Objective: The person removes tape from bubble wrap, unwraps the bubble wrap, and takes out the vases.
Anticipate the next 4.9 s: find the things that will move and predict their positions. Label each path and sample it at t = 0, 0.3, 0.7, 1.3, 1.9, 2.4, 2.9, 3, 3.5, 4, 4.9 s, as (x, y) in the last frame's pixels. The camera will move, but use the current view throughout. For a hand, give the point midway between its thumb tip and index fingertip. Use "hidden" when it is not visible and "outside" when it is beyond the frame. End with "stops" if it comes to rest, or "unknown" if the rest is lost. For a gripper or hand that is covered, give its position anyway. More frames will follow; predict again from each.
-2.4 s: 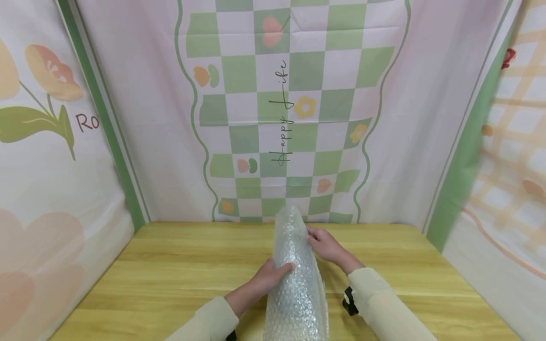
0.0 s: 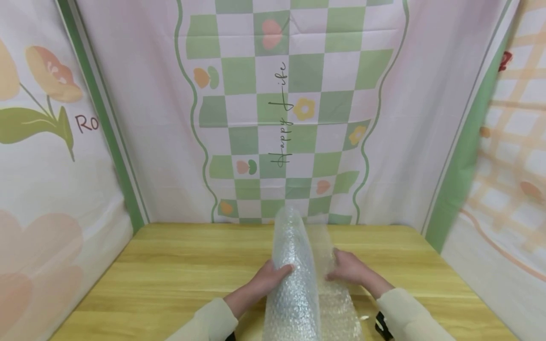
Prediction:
right hand: (342, 263) (344, 267) (345, 272) (347, 276) (344, 272) (338, 274) (338, 280) stops

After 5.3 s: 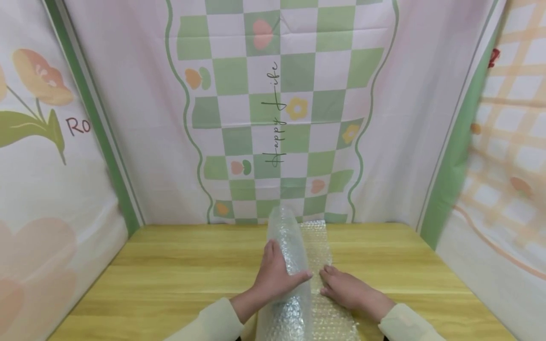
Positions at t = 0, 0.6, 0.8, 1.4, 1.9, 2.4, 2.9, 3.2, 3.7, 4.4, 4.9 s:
left hand: (302, 256) (300, 262) (298, 261) (292, 255) (283, 252) (277, 253) (272, 256) (275, 254) (281, 254) (292, 259) (292, 259)

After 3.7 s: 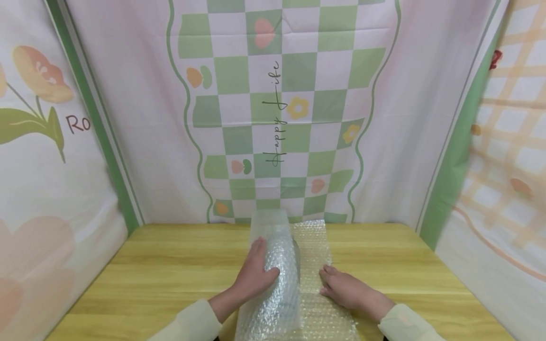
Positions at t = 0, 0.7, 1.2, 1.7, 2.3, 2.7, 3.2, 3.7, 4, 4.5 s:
clear bubble wrap sheet: (289, 280) (289, 280) (289, 281) (288, 281) (284, 281) (280, 281) (277, 281) (274, 282) stops
left hand: (281, 253) (292, 259) (292, 258) (284, 254) (269, 249) (256, 252) (245, 255) (237, 258) (234, 258) (234, 251)

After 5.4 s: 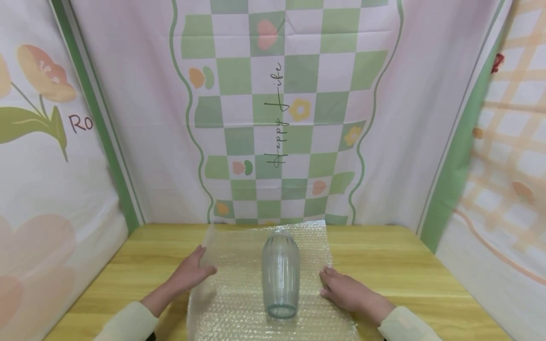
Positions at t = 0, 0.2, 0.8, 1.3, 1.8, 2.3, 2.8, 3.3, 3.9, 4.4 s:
left hand: (220, 258) (219, 262) (210, 275) (206, 279) (207, 282) stops
right hand: (333, 284) (332, 284) (333, 284) (332, 284) (332, 284) (332, 284) (332, 284) (332, 283) (333, 279) (320, 255)

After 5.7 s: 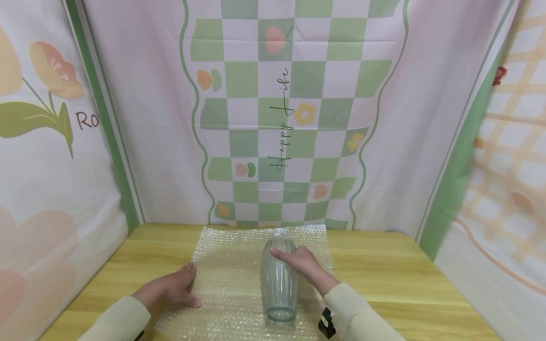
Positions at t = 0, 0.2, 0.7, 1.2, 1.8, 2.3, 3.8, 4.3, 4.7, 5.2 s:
ribbed glass vase: (280, 278) (280, 278) (280, 278) (280, 278) (284, 275) (299, 255) (366, 226) (398, 226) (413, 233) (422, 242)
right hand: (295, 252) (292, 255) (288, 256) (289, 255) (294, 255) (311, 239) (387, 211) (414, 213) (428, 220) (436, 228)

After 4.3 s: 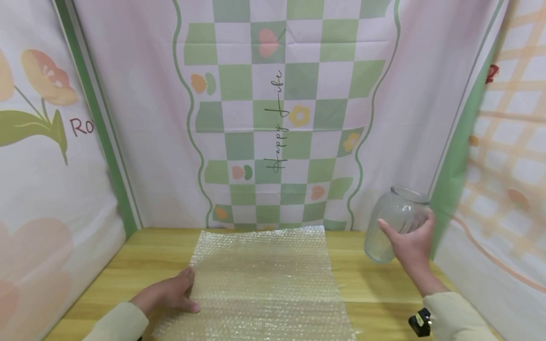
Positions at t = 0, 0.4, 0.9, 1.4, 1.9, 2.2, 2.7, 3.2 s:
ribbed glass vase: (395, 225) (410, 231) (420, 241) (425, 246) (427, 250) (426, 250) (427, 251) hidden
right hand: (411, 212) (425, 219) (434, 226) (437, 233) (439, 236) stops

